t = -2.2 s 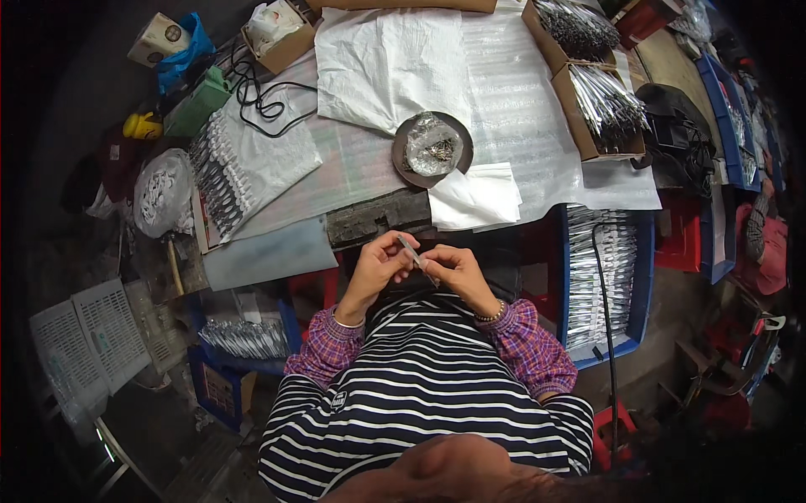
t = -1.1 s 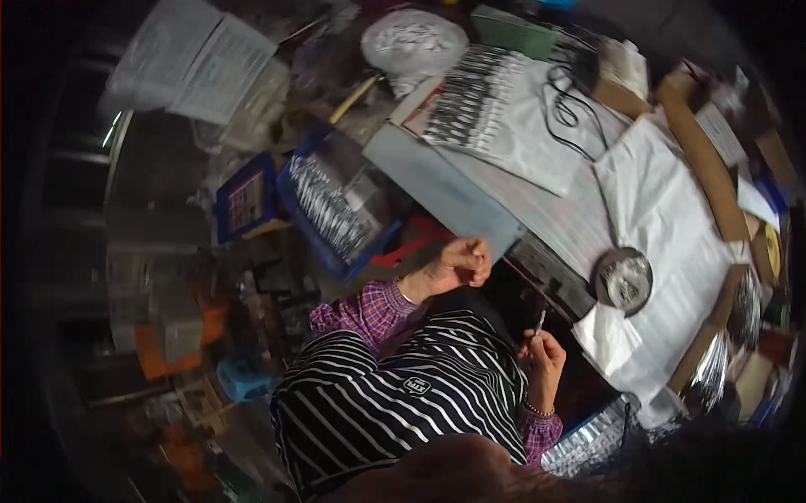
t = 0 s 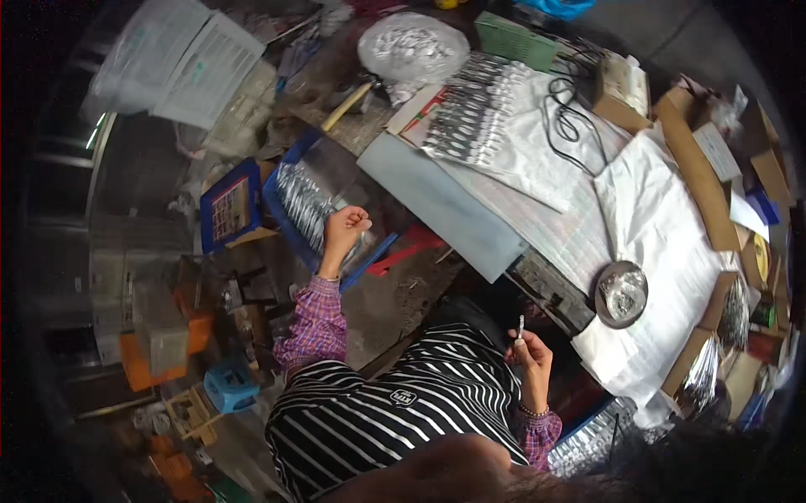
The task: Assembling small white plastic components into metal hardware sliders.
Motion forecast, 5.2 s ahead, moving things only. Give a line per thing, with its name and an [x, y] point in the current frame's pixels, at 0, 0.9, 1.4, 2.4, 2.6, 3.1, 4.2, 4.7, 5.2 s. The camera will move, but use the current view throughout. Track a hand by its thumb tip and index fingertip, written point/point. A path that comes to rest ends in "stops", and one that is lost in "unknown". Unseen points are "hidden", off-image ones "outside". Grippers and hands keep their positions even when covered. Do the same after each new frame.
left hand: [368, 223]/[366, 217] [529, 326]/[537, 325] [530, 328]/[536, 327] [525, 330]/[535, 323] [523, 330]/[532, 323] [519, 289]/[529, 281] [407, 62]/[412, 54] [398, 62]/[403, 51] [400, 72]/[398, 65]
right hand: [519, 341]/[511, 334] [527, 346]/[527, 329] [522, 345]/[524, 329] [524, 350]/[517, 335] [523, 350]/[515, 337] [522, 349]/[532, 335] [517, 344]/[526, 330] stops

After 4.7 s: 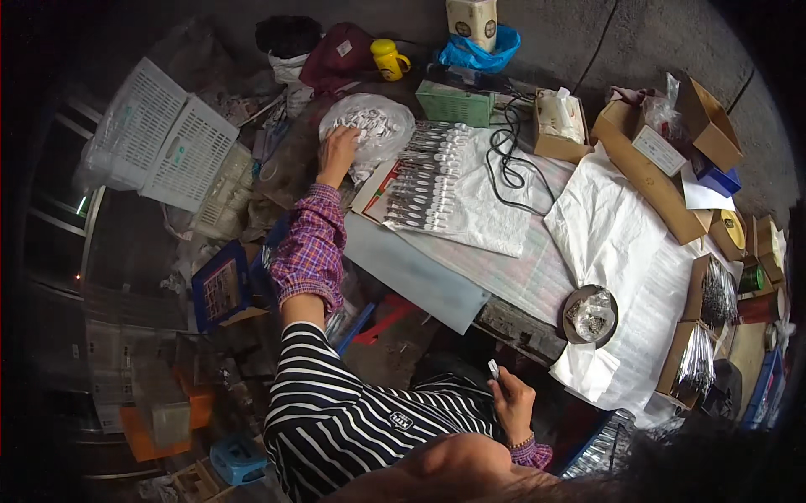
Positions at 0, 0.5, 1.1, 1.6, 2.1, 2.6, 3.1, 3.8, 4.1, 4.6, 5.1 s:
long metal slider: [495, 371] [494, 372] [495, 374] [508, 368] [514, 374] [511, 377] [499, 385] [501, 376] [504, 377] [527, 382] [531, 388]
small white plastic component: hidden hidden [371, 170] [482, 312] [507, 357] [503, 366] [494, 379] [495, 367] [499, 367] [527, 372] [531, 377]
left hand: [353, 144]/[355, 133] [355, 154]/[353, 148] [371, 178]/[368, 165] [479, 310]/[488, 303] [507, 344]/[504, 346] [499, 368]/[508, 361] [491, 382]/[500, 375] [490, 370]/[501, 364] [491, 368]/[501, 363] [570, 325]/[581, 324] [581, 315]/[588, 316]
right hand: [494, 383]/[499, 368] [493, 384]/[499, 369] [493, 384]/[498, 371] [505, 381]/[514, 366] [512, 389]/[523, 374] [510, 391]/[519, 376] [498, 402]/[505, 385] [498, 389]/[508, 375] [502, 388]/[511, 376] [523, 387]/[525, 381] [531, 390]/[526, 385]

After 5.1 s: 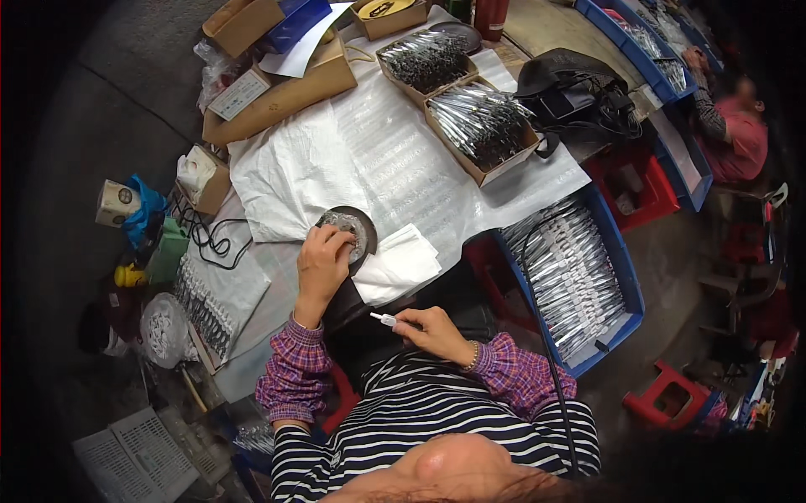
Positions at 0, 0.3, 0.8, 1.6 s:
left hand: [347, 245]/[350, 239] [341, 244]/[342, 240] [373, 312]/[375, 306] [375, 317]/[373, 308]
right hand: [396, 327]/[395, 326] [400, 325]/[396, 323] [399, 317]/[393, 310] [393, 325]/[387, 313]

